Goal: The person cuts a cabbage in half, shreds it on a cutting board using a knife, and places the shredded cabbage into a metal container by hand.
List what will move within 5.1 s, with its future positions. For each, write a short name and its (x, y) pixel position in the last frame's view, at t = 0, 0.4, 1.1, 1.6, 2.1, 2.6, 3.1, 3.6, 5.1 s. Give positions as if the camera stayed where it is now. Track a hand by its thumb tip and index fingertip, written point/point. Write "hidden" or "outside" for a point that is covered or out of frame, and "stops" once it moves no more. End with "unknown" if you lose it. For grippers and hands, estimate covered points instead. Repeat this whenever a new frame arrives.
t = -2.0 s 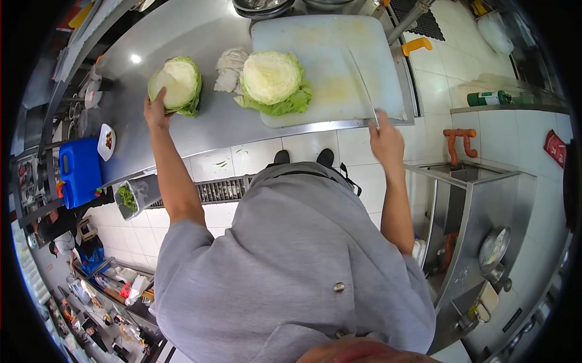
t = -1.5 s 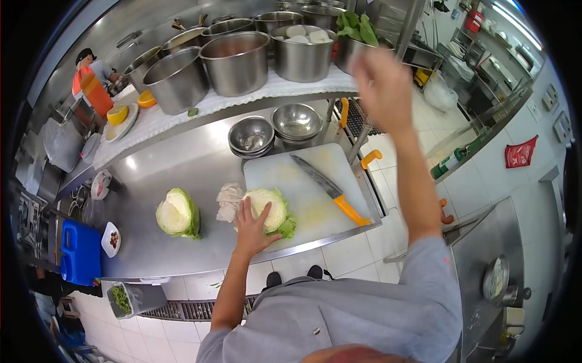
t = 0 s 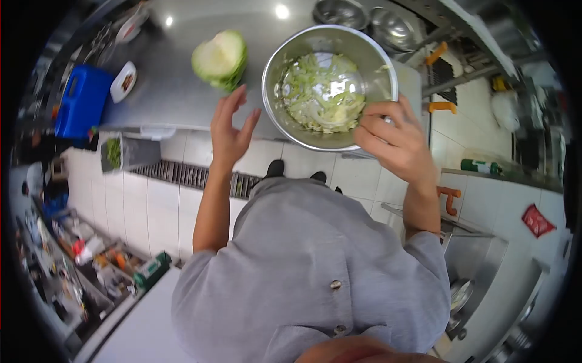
cabbage half: hidden (325, 89) (337, 58) (347, 87) (338, 88) stops
round metal container: (329, 88) (247, 96) (250, 91) stops
loose green outer cabbage leaves: (335, 117) (335, 117) (322, 103) (370, 175) (292, 149) (110, 154) (115, 153) stops
left hand: (253, 109)/(243, 86) (197, 93)/(193, 87) (343, 69)/(334, 57) (350, 120)/(354, 88) (265, 154)/(267, 151) (91, 165)/(97, 166) (198, 182)/(203, 185) (194, 215)/(196, 218) (179, 203)/(182, 202)
right hand: (363, 143)/(362, 136) (271, 119)/(264, 118) (344, 125)/(340, 112) (393, 169)/(390, 158) (297, 147)/(286, 133) (254, 149)/(251, 141) (257, 149)/(257, 145) (191, 174)/(190, 172) (139, 188)/(134, 183)

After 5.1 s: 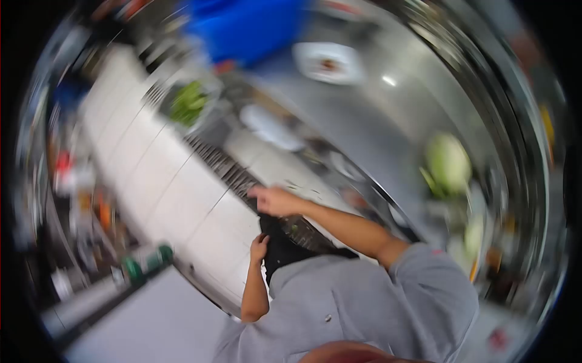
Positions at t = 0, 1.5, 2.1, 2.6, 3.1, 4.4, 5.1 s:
knife with orange handle: (476, 263) (478, 264) (480, 272) (478, 255) (477, 286) hidden (467, 278)
pale cabbage core piece: hidden hidden (484, 246) (484, 246) (490, 238) (200, 110) hidden
left hand: (268, 236)/(266, 233) (478, 244)/(480, 219) (487, 243)/(485, 226) (482, 244)/(481, 224) (483, 245)/(488, 240) (206, 143)/(207, 154) (493, 238)/(500, 222)
right hand: (260, 207)/(250, 192) (473, 276)/(476, 271) (476, 287)/(477, 286) (476, 265)/(476, 262) (475, 293)/(474, 292) (471, 264)/(476, 260) (466, 286)/(463, 284)

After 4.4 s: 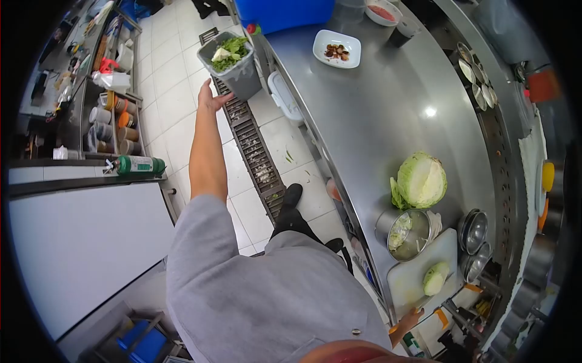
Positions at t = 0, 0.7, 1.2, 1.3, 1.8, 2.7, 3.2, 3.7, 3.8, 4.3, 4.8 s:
cabbage half: (436, 278) (436, 278) (428, 300) (430, 305) (439, 304) (444, 304) (445, 306) (452, 321) (452, 321) (452, 321) (443, 320)
knife with orange handle: hidden (405, 320) (398, 328) (400, 326) (404, 328) (425, 314) (420, 310) (415, 312) (415, 312) (408, 312) (400, 327)
left hand: (214, 80)/(215, 91) (444, 283)/(459, 270) (429, 301)/(441, 289) (428, 302)/(444, 294) (428, 296)/(439, 296) (439, 288)/(445, 283) (438, 287)/(444, 284) (444, 304)/(450, 303) (449, 325)/(456, 325) (423, 322)/(431, 321) (429, 284)/(440, 296)
right hand: (415, 306)/(423, 306) (398, 326)/(397, 322) (390, 334)/(388, 330) (393, 331)/(391, 329) (397, 333)/(400, 330) (420, 319)/(423, 319) (414, 315)/(415, 317) (407, 319)/(410, 320) (407, 318)/(411, 319) (403, 316)/(407, 315) (393, 336)/(397, 334)

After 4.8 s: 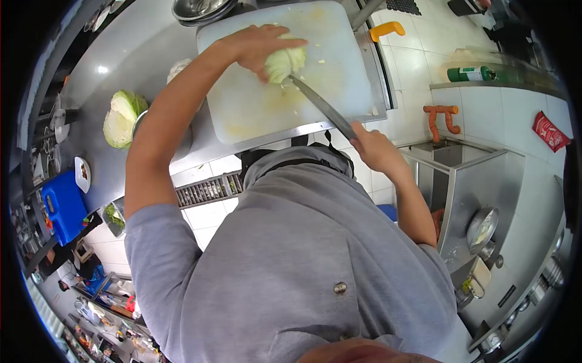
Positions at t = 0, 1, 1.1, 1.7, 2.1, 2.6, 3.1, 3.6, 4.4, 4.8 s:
cabbage half: (285, 60) (284, 59) (283, 60) (283, 61) (277, 60) (274, 58) (267, 60) (262, 56) (268, 57) (256, 59)
knife with orange handle: (341, 123) (326, 95) (312, 87) (333, 101) (323, 90) (302, 85) (326, 99) (318, 87) (294, 79) (318, 98)
left hand: (256, 72)/(298, 42) (281, 48)/(281, 42) (280, 48)/(281, 41) (279, 46)/(283, 41) (278, 47)/(281, 42) (277, 45)/(279, 42) (277, 49)/(275, 39) (270, 47)/(271, 44) stops
right hand: (354, 139)/(356, 130) (334, 113)/(338, 106) (320, 102)/(325, 96) (341, 116)/(348, 111) (333, 108)/(336, 100) (310, 96)/(311, 86) (337, 120)/(338, 109) (325, 103)/(331, 97) (303, 94)/(304, 84) (337, 121)/(337, 111)

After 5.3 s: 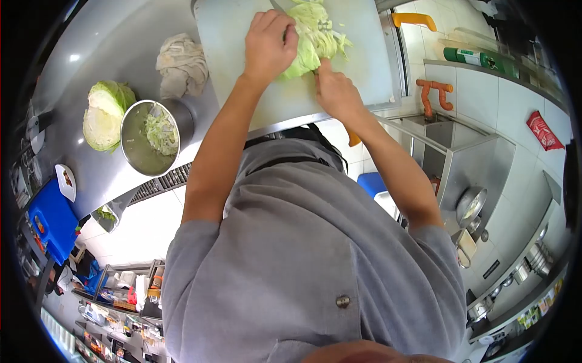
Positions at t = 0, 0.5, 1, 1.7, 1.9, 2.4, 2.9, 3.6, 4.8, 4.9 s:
cabbage half: (306, 45) (308, 47) (302, 44) (300, 43) (300, 43) (302, 48) (295, 45) (293, 48) (289, 52) (289, 53)
knife with orange handle: (316, 71) (352, 93) (316, 73) (314, 75) (311, 73) (340, 97) (307, 76) (305, 80) (323, 96) (325, 99)
left hand: (289, 28)/(292, 24) (288, 29)/(293, 24) (284, 32)/(287, 27) (282, 32)/(285, 27) (281, 35)/(283, 31) (279, 32)/(282, 28) (275, 32)/(276, 28) (272, 38)/(273, 33) (268, 42)/(270, 35) (268, 42)/(270, 36)
right hand: (318, 76)/(324, 70) (363, 115)/(371, 108) (327, 87)/(329, 77) (324, 94)/(330, 87) (316, 89)/(321, 81) (348, 122)/(359, 114) (315, 91)/(319, 82) (311, 94)/(314, 86) (326, 113)/(336, 106) (331, 120)/(342, 113)

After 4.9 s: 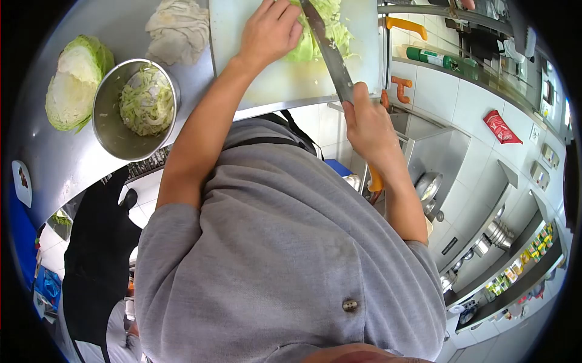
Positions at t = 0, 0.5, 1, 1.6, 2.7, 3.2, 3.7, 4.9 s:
knife with orange handle: (343, 84) (339, 86) (311, 65) (337, 85) (329, 88) (318, 74) (324, 89) (306, 86)
left hand: (293, 19)/(299, 15) (293, 19)/(300, 13) (286, 33)/(290, 18) (287, 30)/(291, 17) (289, 38)/(288, 15) (281, 36)/(281, 23) (281, 38)/(279, 25) (262, 51)/(277, 41)
right hand: (346, 104)/(358, 99) (345, 110)/(353, 105) (315, 76)/(321, 71) (343, 111)/(353, 105) (332, 107)/(341, 99) (320, 91)/(328, 84) (324, 104)/(333, 98) (314, 111)/(315, 98)

